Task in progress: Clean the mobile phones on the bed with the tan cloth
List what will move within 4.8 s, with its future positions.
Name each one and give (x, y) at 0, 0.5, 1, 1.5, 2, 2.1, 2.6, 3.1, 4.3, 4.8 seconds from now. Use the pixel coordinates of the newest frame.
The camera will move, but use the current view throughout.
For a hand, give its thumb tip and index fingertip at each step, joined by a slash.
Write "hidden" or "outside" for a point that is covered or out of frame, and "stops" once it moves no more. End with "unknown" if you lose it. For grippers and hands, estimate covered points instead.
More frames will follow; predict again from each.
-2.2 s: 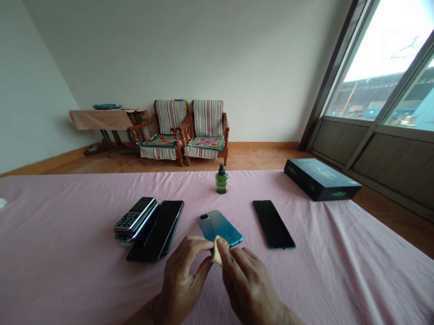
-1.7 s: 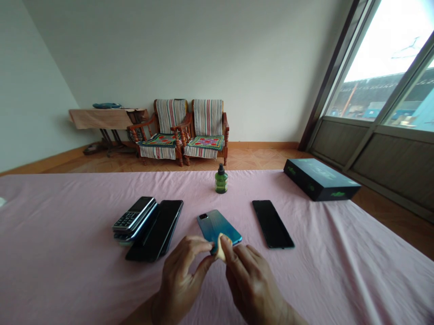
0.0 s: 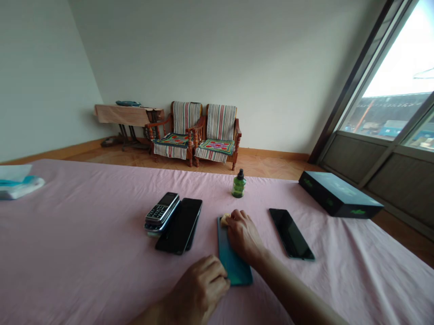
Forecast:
tan cloth: (225, 220) (229, 248) (230, 219) (228, 277) (224, 269) (226, 275) (218, 228) (227, 262) (222, 216) (223, 222)
left hand: (228, 287)/(230, 300) (229, 285)/(229, 301) (225, 287)/(229, 297) (225, 293)/(222, 302) (220, 295)/(216, 307) (220, 295)/(215, 308) (223, 292)/(223, 301) (224, 293)/(223, 302) (226, 284)/(227, 294) (223, 282)/(230, 291)
right hand: (231, 227)/(226, 228) (241, 257)/(230, 254) (237, 226)/(230, 225) (240, 286)/(227, 282) (235, 276)/(225, 279) (236, 281)/(227, 286) (225, 237)/(219, 237) (237, 270)/(226, 270) (229, 221)/(221, 224) (229, 232)/(222, 233)

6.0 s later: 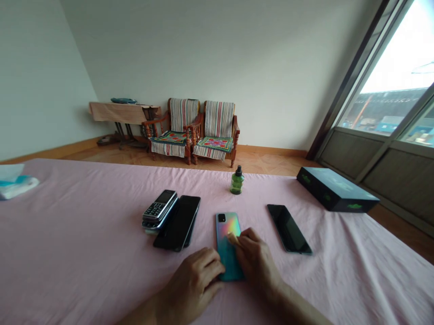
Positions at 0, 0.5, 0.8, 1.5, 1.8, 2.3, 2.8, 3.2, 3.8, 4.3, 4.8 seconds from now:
tan cloth: (232, 239) (225, 219) (226, 222) (222, 225) (219, 217) (221, 218) (221, 220) (226, 212) (219, 224) (222, 226) (221, 227)
right hand: (236, 241)/(232, 252) (232, 225)/(224, 224) (234, 229)/(224, 228) (232, 230)/(222, 230) (228, 223)/(219, 225) (229, 223)/(221, 223) (229, 225)/(222, 226) (230, 215)/(223, 214) (226, 232)/(220, 236) stops

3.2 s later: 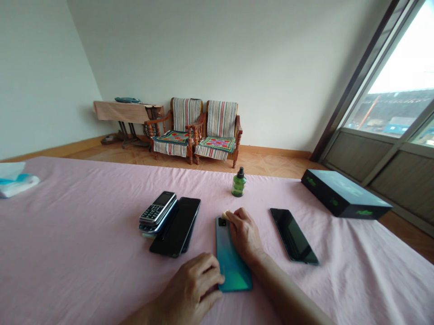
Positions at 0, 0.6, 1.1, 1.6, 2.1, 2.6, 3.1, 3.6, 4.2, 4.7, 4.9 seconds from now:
tan cloth: (227, 216) (220, 229) (222, 231) (222, 232) (220, 229) (224, 230) (224, 230) (224, 226) (225, 227) (228, 223) (227, 219)
right hand: (232, 219)/(224, 217) (227, 237)/(220, 241) (231, 235)/(223, 240) (229, 235)/(221, 240) (230, 236)/(220, 236) (234, 235)/(224, 239) (232, 236)/(226, 236) (231, 231)/(225, 236) (233, 231)/(225, 237) (235, 228)/(228, 232) (235, 224)/(225, 226)

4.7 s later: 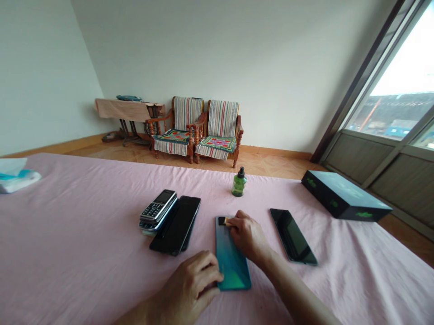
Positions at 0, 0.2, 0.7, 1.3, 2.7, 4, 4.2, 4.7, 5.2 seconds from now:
tan cloth: (229, 222) (227, 218) (222, 216) (222, 215) (217, 221) (222, 272) (235, 277) (234, 221) (246, 287)
left hand: (215, 289)/(226, 286) (215, 289)/(226, 287) (216, 289)/(226, 287) (216, 288)/(227, 287) (216, 289)/(225, 288) (206, 268)/(216, 276) (213, 274)/(224, 273) (217, 278)/(223, 274) (217, 274)/(223, 275)
right hand: (235, 227)/(228, 231) (235, 223)/(225, 225) (229, 219)/(222, 225) (229, 217)/(223, 222) (224, 220)/(217, 225) (231, 276)/(217, 280) (245, 282)/(229, 280) (242, 226)/(229, 224) (250, 291)/(239, 299)

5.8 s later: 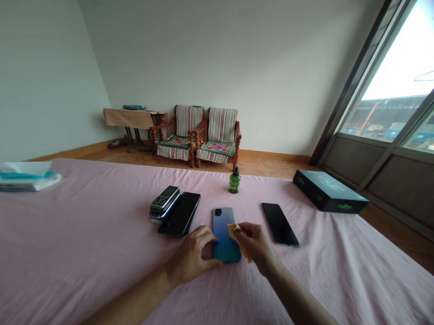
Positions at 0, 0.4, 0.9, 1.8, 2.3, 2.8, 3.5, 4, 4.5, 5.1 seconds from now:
blue iridescent smartphone: (225, 235) (217, 226) (211, 220) (213, 219) (244, 218) (281, 219) (283, 219) (278, 220) stops
tan cloth: (234, 232) (226, 231) (217, 196) (257, 227) (293, 220) (296, 217) (290, 215) (291, 215) (279, 215) (277, 217)
left hand: (222, 265)/(221, 245) (217, 254)/(218, 223) (207, 250)/(211, 225) (208, 230)/(204, 223) (240, 229)/(232, 230) (278, 223)/(277, 226) (276, 243)/(277, 236) (273, 240)/(272, 221) (192, 226)/(194, 206) (181, 231)/(172, 222)
right hand: (231, 227)/(232, 237) (225, 221)/(219, 228) (217, 197)/(213, 198) (258, 226)/(253, 226) (292, 209)/(288, 211) (296, 210)/(290, 212) (291, 212)/(287, 213) (292, 212)/(289, 213) (280, 218)/(277, 216) (277, 220)/(275, 218)

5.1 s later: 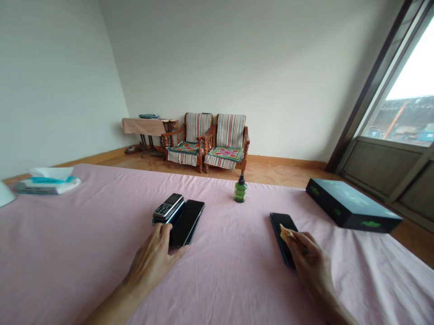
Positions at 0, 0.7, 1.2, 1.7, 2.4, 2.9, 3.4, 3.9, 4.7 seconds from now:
tan cloth: (286, 234) (286, 235) (283, 234) (255, 235) (232, 238) (231, 228) (233, 223) (234, 223) (243, 223)
black smartphone: (186, 223) (219, 240) (247, 263) (246, 263) (241, 257) (240, 256) (240, 255) (238, 252) (236, 249)
left hand: (182, 242)/(174, 231) (209, 259)/(212, 238) (244, 305)/(246, 285) (245, 314)/(249, 291) (245, 300)/(243, 281) (246, 302)/(244, 278) (244, 299)/(243, 277) (244, 298)/(242, 278) (241, 291)/(240, 272)
right hand: (286, 237)/(284, 234) (287, 236)/(284, 233) (284, 236)/(280, 232) (262, 240)/(251, 237) (240, 241)/(227, 240) (239, 231)/(227, 231) (239, 225)/(229, 227) (241, 226)/(230, 228) (249, 227)/(241, 230)

